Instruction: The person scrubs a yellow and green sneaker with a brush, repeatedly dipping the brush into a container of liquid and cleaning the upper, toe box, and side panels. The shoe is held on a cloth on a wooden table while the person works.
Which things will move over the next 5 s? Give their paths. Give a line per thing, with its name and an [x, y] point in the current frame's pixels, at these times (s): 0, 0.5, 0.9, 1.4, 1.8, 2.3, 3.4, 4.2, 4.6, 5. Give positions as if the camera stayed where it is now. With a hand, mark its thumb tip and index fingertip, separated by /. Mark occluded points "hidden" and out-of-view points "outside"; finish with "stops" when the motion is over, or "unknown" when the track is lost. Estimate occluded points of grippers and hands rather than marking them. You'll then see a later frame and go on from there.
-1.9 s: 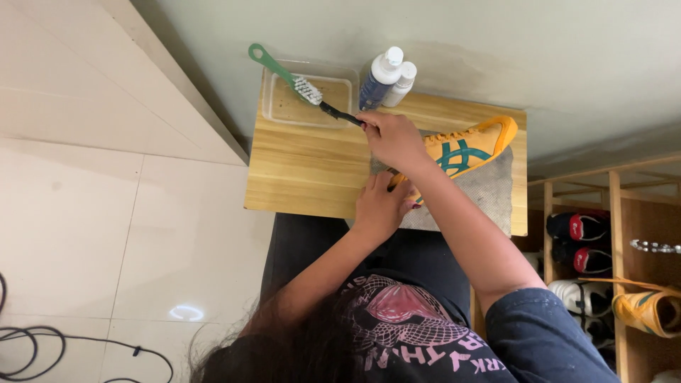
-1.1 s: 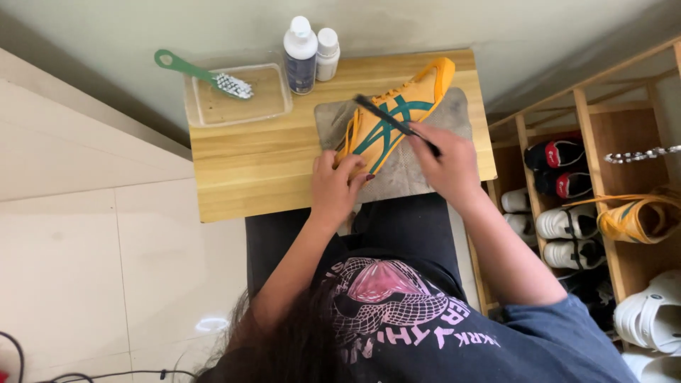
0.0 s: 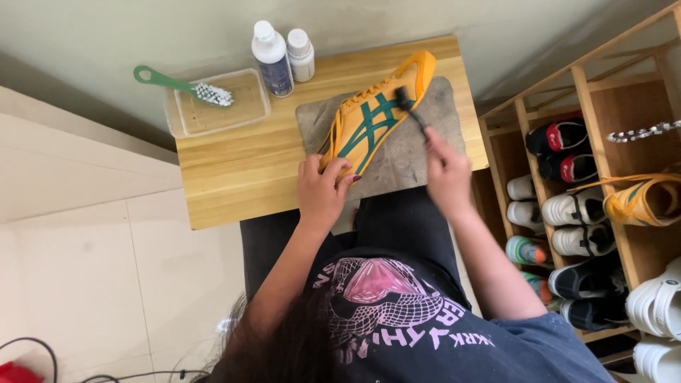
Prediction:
thin black brush: [414, 116] [408, 122] [380, 140] [407, 121] [382, 142] [382, 141] [386, 131] [392, 126] [390, 120] [385, 130]
right hand: [430, 148]/[424, 130] [428, 153]/[422, 139] [399, 169]/[394, 157] [424, 154]/[420, 139] [407, 171]/[398, 156] [404, 171]/[395, 161] [408, 161]/[397, 146] [409, 158]/[399, 141] [413, 147]/[402, 132] [405, 156]/[393, 138]

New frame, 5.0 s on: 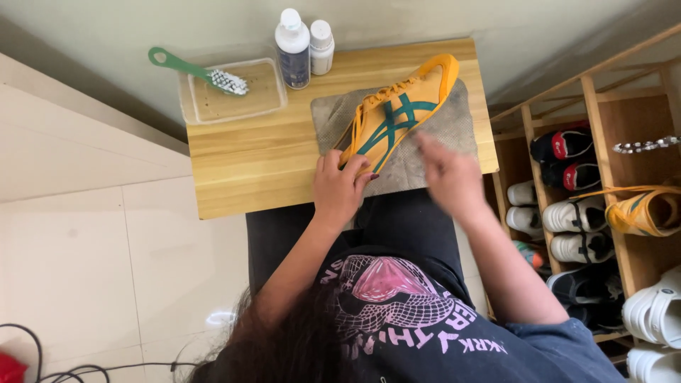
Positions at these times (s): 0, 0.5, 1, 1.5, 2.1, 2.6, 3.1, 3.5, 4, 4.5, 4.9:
yellow sneaker with green stripes: [395, 115] [391, 114] [383, 113] [375, 109] [387, 112] [391, 115] [390, 116] [391, 116] [390, 114] stops
thin black brush: [405, 129] [416, 123] [392, 146] [379, 158] [393, 146] [379, 157] [389, 147] [395, 144] [387, 147] [412, 124] [389, 152]
left hand: [374, 172]/[363, 166] [367, 172]/[357, 163] [335, 160]/[337, 147] [335, 157]/[323, 132] [343, 164]/[325, 133] [344, 166]/[345, 165] [342, 161]/[340, 169] [339, 160]/[336, 171] [338, 158]/[335, 171] stops
right hand: [424, 156]/[414, 137] [438, 153]/[428, 134] [416, 173]/[408, 163] [400, 177]/[393, 164] [421, 169]/[410, 157] [409, 173]/[397, 160] [409, 168]/[399, 161] [422, 164]/[413, 154] [412, 171]/[404, 163] [427, 157]/[421, 152] [417, 170]/[409, 165]

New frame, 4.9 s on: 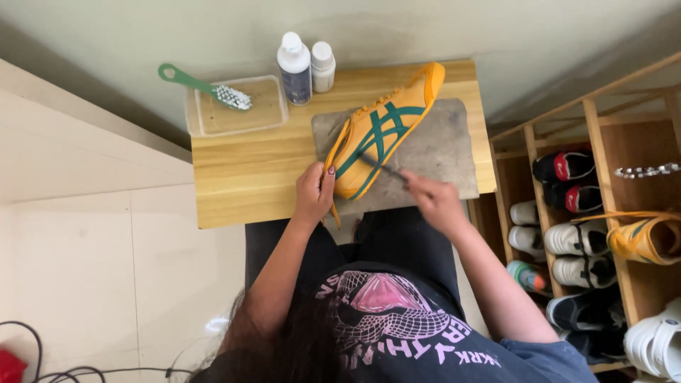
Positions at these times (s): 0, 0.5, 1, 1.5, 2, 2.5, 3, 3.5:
thin black brush: [383, 168] [381, 172] [397, 160] [425, 129] [425, 130] [406, 148] [413, 137] [399, 144]
left hand: [331, 169]/[327, 182] [325, 164]/[322, 179] [327, 165]/[323, 180] [325, 164]/[322, 179] [362, 195]/[319, 153] [350, 184]/[322, 148] [349, 181]/[314, 147] [345, 176]/[307, 146]
right hand: [411, 187]/[403, 181] [401, 193]/[401, 181] [411, 182]/[410, 170] [437, 155]/[436, 142] [434, 155]/[435, 143] [418, 170]/[417, 162] [425, 164]/[422, 148] [413, 173]/[411, 157]

